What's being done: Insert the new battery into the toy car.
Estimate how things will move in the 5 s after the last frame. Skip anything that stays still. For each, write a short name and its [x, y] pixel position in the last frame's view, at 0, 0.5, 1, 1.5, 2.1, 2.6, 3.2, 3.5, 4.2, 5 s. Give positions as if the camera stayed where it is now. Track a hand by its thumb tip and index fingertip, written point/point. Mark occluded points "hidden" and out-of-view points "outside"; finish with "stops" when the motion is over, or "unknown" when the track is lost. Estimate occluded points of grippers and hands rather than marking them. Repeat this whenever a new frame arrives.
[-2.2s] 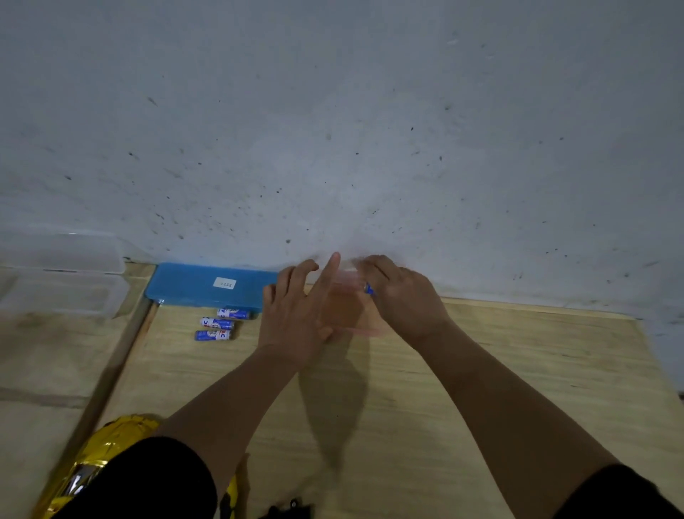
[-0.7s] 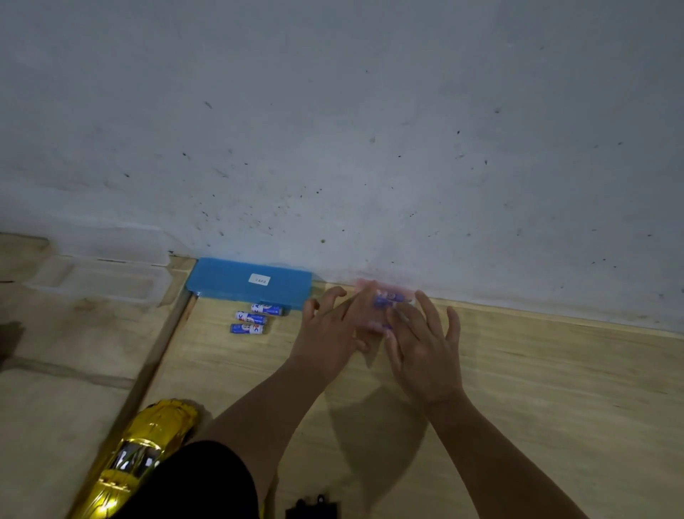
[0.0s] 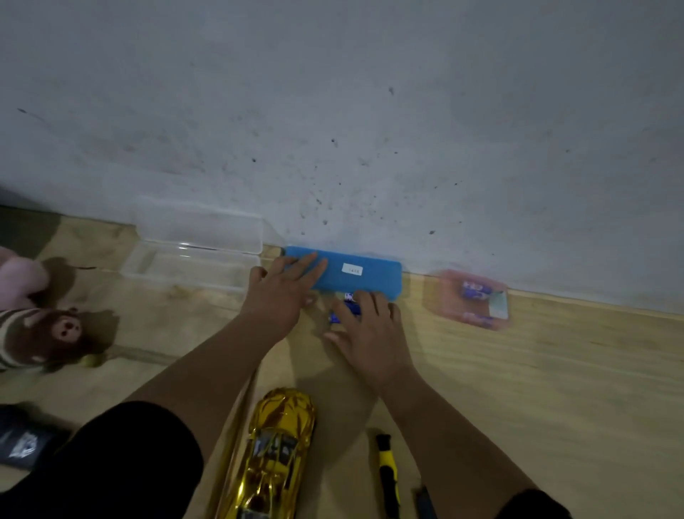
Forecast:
blue AA battery: [351, 297] [351, 312] hidden hidden [334, 459] [314, 405] [280, 386] [296, 396] [378, 337] [379, 296]
gold toy car: [273, 458] [273, 458] [273, 458] [267, 490] [260, 478] [214, 437] [194, 425] [216, 477] [310, 365] [338, 374]
left hand: [311, 288]/[323, 251] [305, 284]/[324, 250] [311, 288]/[323, 249] [313, 442]/[289, 356] [277, 505]/[254, 390] [214, 463]/[190, 336] [177, 422]/[165, 322] [178, 509]/[196, 327] [305, 424]/[250, 282] [341, 426]/[311, 327]
right hand: [330, 329]/[341, 303] [324, 320]/[337, 317] [316, 327]/[324, 290] [318, 462]/[311, 395] [280, 494]/[284, 414] [237, 441]/[257, 352] [208, 426]/[204, 342] [238, 445]/[184, 371] [316, 416]/[338, 290] [337, 298]/[358, 310]

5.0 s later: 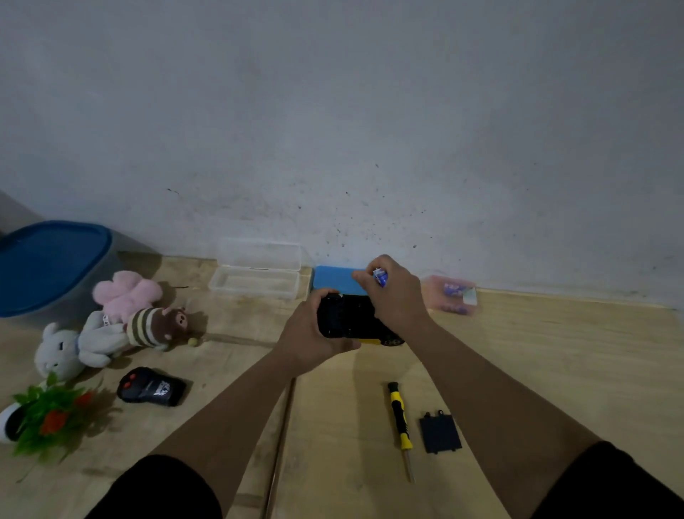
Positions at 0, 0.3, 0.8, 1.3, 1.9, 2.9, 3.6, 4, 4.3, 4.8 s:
blue AA battery: [379, 277] [349, 314] [309, 312] [309, 303] [318, 298] [319, 306] [313, 302] [307, 291] [303, 290] [307, 299]
blue AA battery: hidden [359, 278] [338, 295] [330, 298] [335, 291] [340, 300] [332, 280] [317, 289] [310, 291] [319, 297]
blue AA battery: hidden hidden hidden hidden hidden hidden [348, 287] [333, 289] [330, 288] [339, 290]
gold toy car: [358, 319] [338, 316] [313, 306] [312, 308] [321, 307] [327, 305] [325, 306] [318, 292] [313, 292] [320, 302]
left hand: [362, 345]/[341, 294] [349, 342]/[331, 290] [307, 328]/[294, 279] [305, 334]/[293, 280] [313, 332]/[303, 277] [325, 332]/[313, 277] [316, 330]/[306, 274] [311, 317]/[298, 269] [307, 315]/[294, 267] [308, 328]/[302, 271]
right hand: [355, 269]/[366, 279] [341, 268]/[346, 276] [308, 295]/[311, 271] [304, 313]/[307, 283] [315, 301]/[312, 271] [318, 294]/[322, 280] [328, 283]/[319, 265] [316, 292]/[308, 286] [306, 299]/[308, 280] [308, 308]/[326, 269]

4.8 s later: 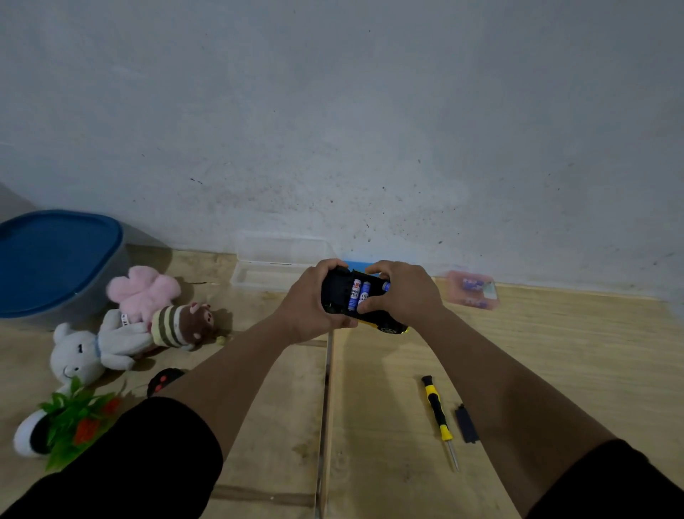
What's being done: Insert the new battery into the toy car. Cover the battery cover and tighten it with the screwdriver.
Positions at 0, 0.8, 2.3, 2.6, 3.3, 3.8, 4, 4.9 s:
blue AA battery: [354, 295] [342, 287] [346, 274] [346, 280] [403, 308] [454, 335] [467, 341] [433, 370]
blue AA battery: [364, 293] [351, 288] [355, 276] [355, 283] [405, 320] [453, 345] [466, 352] [434, 380]
blue AA battery: [386, 287] [368, 265] [365, 278] [365, 286] [403, 332] [453, 355] [449, 362] [435, 389]
gold toy car: [361, 299] [353, 290] [352, 277] [354, 285] [403, 320] [452, 349] [467, 354] [435, 381]
left hand: [357, 325]/[346, 267] [348, 313]/[334, 262] [354, 299]/[335, 251] [350, 311]/[340, 256] [402, 318]/[406, 259] [454, 341]/[457, 299] [475, 361]/[463, 307] [446, 408]/[419, 339]
right hand: [356, 305]/[368, 265] [370, 256]/[375, 245] [365, 263]/[360, 251] [368, 269]/[363, 261] [411, 328]/[437, 274] [460, 352]/[456, 306] [476, 357]/[474, 313] [488, 419]/[472, 390]

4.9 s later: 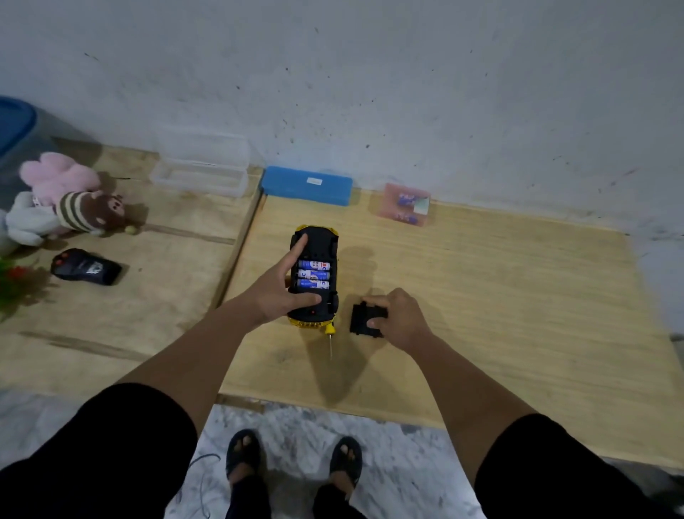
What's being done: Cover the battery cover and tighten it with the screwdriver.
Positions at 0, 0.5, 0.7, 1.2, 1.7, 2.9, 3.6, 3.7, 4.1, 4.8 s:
blue AA battery: [314, 265] [330, 257] hidden hidden hidden hidden hidden hidden hidden hidden
blue AA battery: [313, 275] [330, 265] hidden hidden hidden hidden hidden hidden hidden hidden
blue AA battery: [313, 284] [329, 274] [328, 271] hidden hidden hidden hidden hidden hidden hidden
gold toy car: [314, 276] [330, 266] [330, 263] [326, 262] [325, 253] [257, 223] [243, 238] [249, 243] [264, 252] [267, 239]
black battery cover: [368, 319] [345, 243] [332, 250] [326, 257] [324, 249] [260, 220] [247, 236] [253, 242] [267, 252] [270, 238]
yellow and black screwdriver: [330, 332] [330, 332] [330, 332] [330, 332] [330, 332] [330, 332] [330, 332] [330, 332] [333, 303] [316, 187]
left hand: [319, 300]/[307, 236] [336, 296]/[323, 225] [335, 293]/[329, 220] [331, 293]/[323, 218] [332, 283]/[323, 202] [257, 208]/[253, 158] [241, 227]/[257, 194] [248, 235]/[262, 203] [262, 245]/[274, 215] [266, 225]/[272, 193]
right hand: [374, 320]/[370, 296] [354, 243]/[345, 207] [340, 251]/[321, 218] [334, 252]/[314, 224] [329, 250]/[329, 197] [261, 188]/[255, 188] [258, 217]/[287, 180] [286, 242]/[316, 209] [326, 299]/[335, 259] [323, 186]/[344, 147]

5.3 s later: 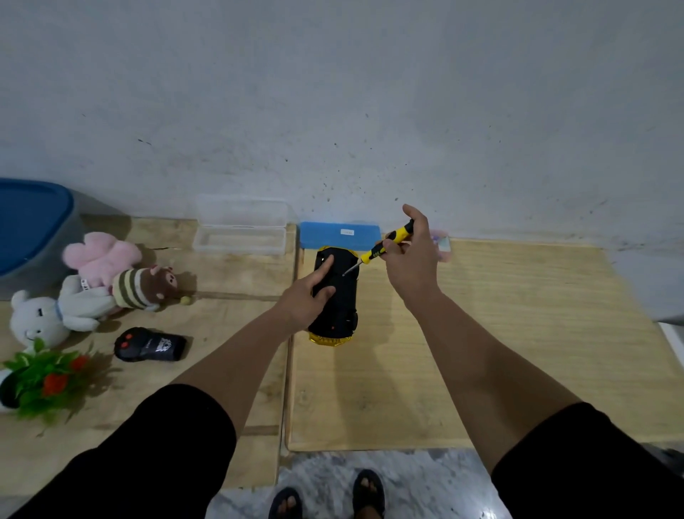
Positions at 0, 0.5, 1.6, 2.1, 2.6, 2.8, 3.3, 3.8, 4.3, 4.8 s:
gold toy car: [335, 295] [334, 296] [337, 295] [332, 293] [331, 292] [334, 292] [331, 296] [324, 284] [339, 267] [362, 299]
black battery cover: [336, 293] [335, 294] [339, 292] [333, 290] [332, 288] [335, 288] [331, 293] [323, 281] [346, 265] hidden
yellow and black screwdriver: [382, 246] [361, 240] [359, 229] [354, 229] [354, 222] [353, 224] [358, 232] [370, 233] [376, 292] [402, 287]
left hand: [333, 284]/[331, 252] [333, 283]/[329, 253] [337, 281]/[335, 250] [331, 282]/[329, 250] [332, 280]/[330, 247] [334, 279]/[332, 248] [330, 287]/[328, 254] [322, 274]/[315, 233] [322, 253]/[330, 249] [380, 305]/[338, 263]
right hand: [386, 244]/[401, 208] [370, 235]/[359, 197] [353, 228]/[351, 218] [338, 231]/[351, 220] [347, 223]/[342, 211] [339, 226]/[348, 217] [336, 236]/[345, 218] [356, 233]/[354, 227] [343, 269]/[349, 242] [375, 282]/[378, 250]

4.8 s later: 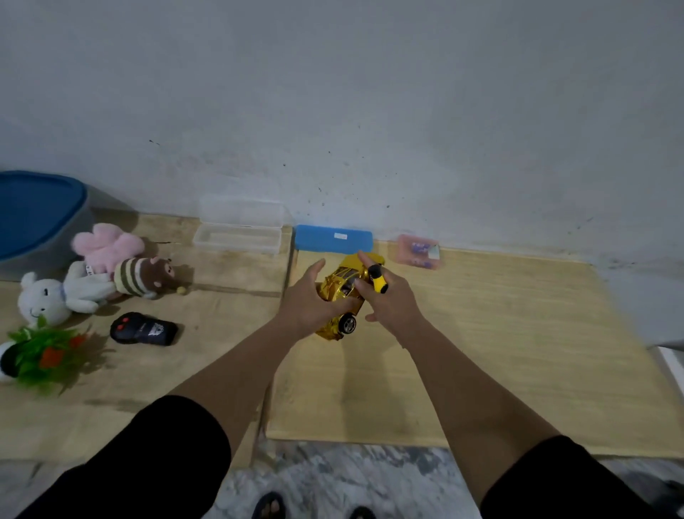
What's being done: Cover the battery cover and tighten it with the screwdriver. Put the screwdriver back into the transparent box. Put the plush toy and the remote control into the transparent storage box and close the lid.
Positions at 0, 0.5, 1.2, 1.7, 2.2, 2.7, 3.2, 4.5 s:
gold toy car: [344, 294] [324, 343] [311, 363] [311, 363] hidden hidden hidden hidden
yellow and black screwdriver: [379, 282] [362, 332] [329, 287] [219, 223] [216, 237] [223, 226] stops
long transparent hinged box: [239, 232] [239, 232] [239, 232] [239, 232] [241, 230] [236, 228] [237, 232] [173, 216]
left hand: [359, 299]/[323, 259] [344, 356]/[312, 339] [292, 303]/[245, 277] [195, 248]/[181, 186] [211, 241]/[205, 189] [208, 238]/[209, 194] [216, 243]/[223, 215] outside
right hand: [355, 276]/[360, 248] [340, 336]/[340, 312] [311, 291]/[318, 269] [224, 226]/[213, 207] [222, 241]/[216, 233] [241, 229]/[251, 205] [255, 246]/[246, 228] [34, 238]/[39, 210]

